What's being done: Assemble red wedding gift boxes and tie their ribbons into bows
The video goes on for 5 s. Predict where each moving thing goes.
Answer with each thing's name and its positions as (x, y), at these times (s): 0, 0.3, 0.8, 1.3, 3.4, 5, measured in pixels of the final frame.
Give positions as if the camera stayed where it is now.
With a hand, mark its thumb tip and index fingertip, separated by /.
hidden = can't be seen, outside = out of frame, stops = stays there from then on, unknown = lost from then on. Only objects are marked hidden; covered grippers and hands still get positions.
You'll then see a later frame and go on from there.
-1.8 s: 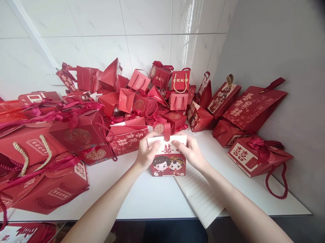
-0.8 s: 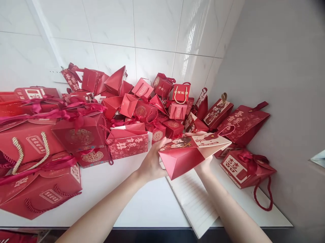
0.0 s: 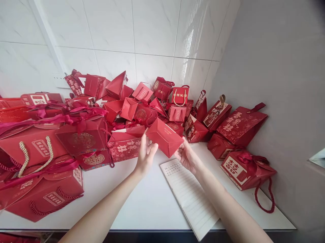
red gift box with cartoon couple and white top: (165, 138) (167, 138) (169, 141) (181, 146) (160, 211) hidden
left hand: (158, 142)/(152, 127) (161, 145)/(152, 132) (154, 150)/(153, 134) (169, 169)/(158, 137) outside/(137, 199) unknown
right hand: (180, 135)/(175, 143) (178, 137)/(177, 145) (181, 137)/(176, 137) (183, 140)/(182, 132) (169, 183)/(172, 178) (160, 170)/(163, 175)

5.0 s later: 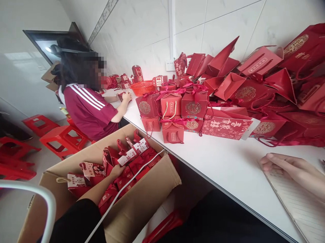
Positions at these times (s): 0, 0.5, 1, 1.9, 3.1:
right hand: (264, 156)/(261, 164) (278, 150)/(276, 163) (316, 172)/outside outside/(310, 162) outside

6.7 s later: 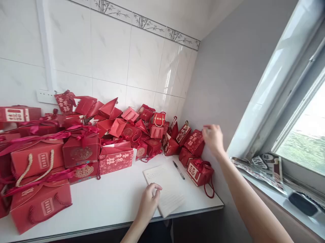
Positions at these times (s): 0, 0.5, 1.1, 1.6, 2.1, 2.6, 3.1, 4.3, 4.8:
red gift box with bride picture and gold loop: (183, 134) (183, 135) (156, 148) (148, 163) (150, 158) (149, 166) (145, 168) stops
left hand: (158, 191)/(161, 192) (158, 191)/(160, 192) (149, 171)/(149, 166) (145, 152)/(144, 153) (155, 165)/(155, 151) (147, 153)/(145, 152) (149, 154)/(143, 155) (144, 156)/(150, 149) (145, 156)/(150, 148)
right hand: (199, 130)/(200, 128) (183, 130)/(184, 129) (167, 147)/(165, 146) (157, 157)/(156, 154) (151, 153)/(149, 152) (156, 153)/(155, 155) (152, 157)/(153, 155) stops

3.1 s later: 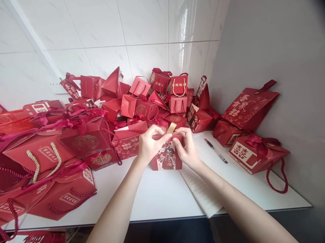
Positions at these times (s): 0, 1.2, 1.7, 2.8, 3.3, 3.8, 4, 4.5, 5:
red gift box with bride picture and gold loop: (167, 153) (168, 155) (169, 155) (170, 156) (179, 132) (191, 132) (191, 134) (173, 123) (167, 119)
left hand: (170, 134)/(162, 136) (163, 137)/(170, 128) (165, 137)/(170, 126) (168, 138)/(163, 131) (161, 135)/(154, 119) (177, 150)/(170, 125) (174, 150)/(167, 125) (169, 138)/(156, 117) (164, 137)/(154, 115)
right hand: (174, 138)/(175, 135) (172, 137)/(175, 138) (172, 139)/(176, 137) (174, 137)/(176, 135) (192, 124)/(192, 125) unknown

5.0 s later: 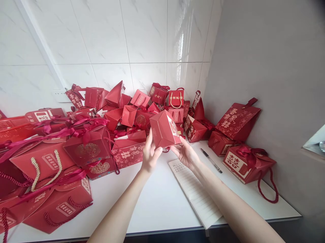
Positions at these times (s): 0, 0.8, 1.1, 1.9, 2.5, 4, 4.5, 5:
red gift box with bride picture and gold loop: (166, 130) (165, 133) (166, 139) (171, 136) (172, 139) (172, 145) (167, 145) (186, 157)
left hand: (162, 146)/(153, 125) (163, 150)/(154, 126) (162, 150)/(155, 128) (162, 158)/(157, 133) (174, 165)/(156, 133) (170, 156)/(158, 128) (158, 157)/(153, 129) (172, 189)/(167, 157)
right hand: (177, 136)/(174, 137) (176, 138)/(174, 138) (174, 143)/(176, 141) (181, 138)/(183, 131) (171, 141)/(169, 141) (178, 136)/(176, 140) (180, 136)/(175, 139) (198, 131)/(204, 125)

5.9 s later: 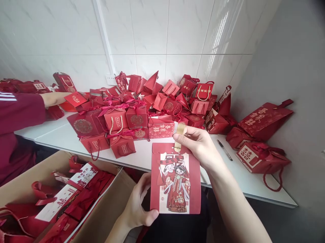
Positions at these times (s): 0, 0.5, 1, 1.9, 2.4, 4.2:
red gift box with bride picture and gold loop: (176, 178) (158, 176) (156, 180) outside outside hidden
left hand: (159, 215)/(159, 177) (168, 193)/(133, 155) (151, 197)/(136, 158) outside outside (73, 164)/(61, 163)

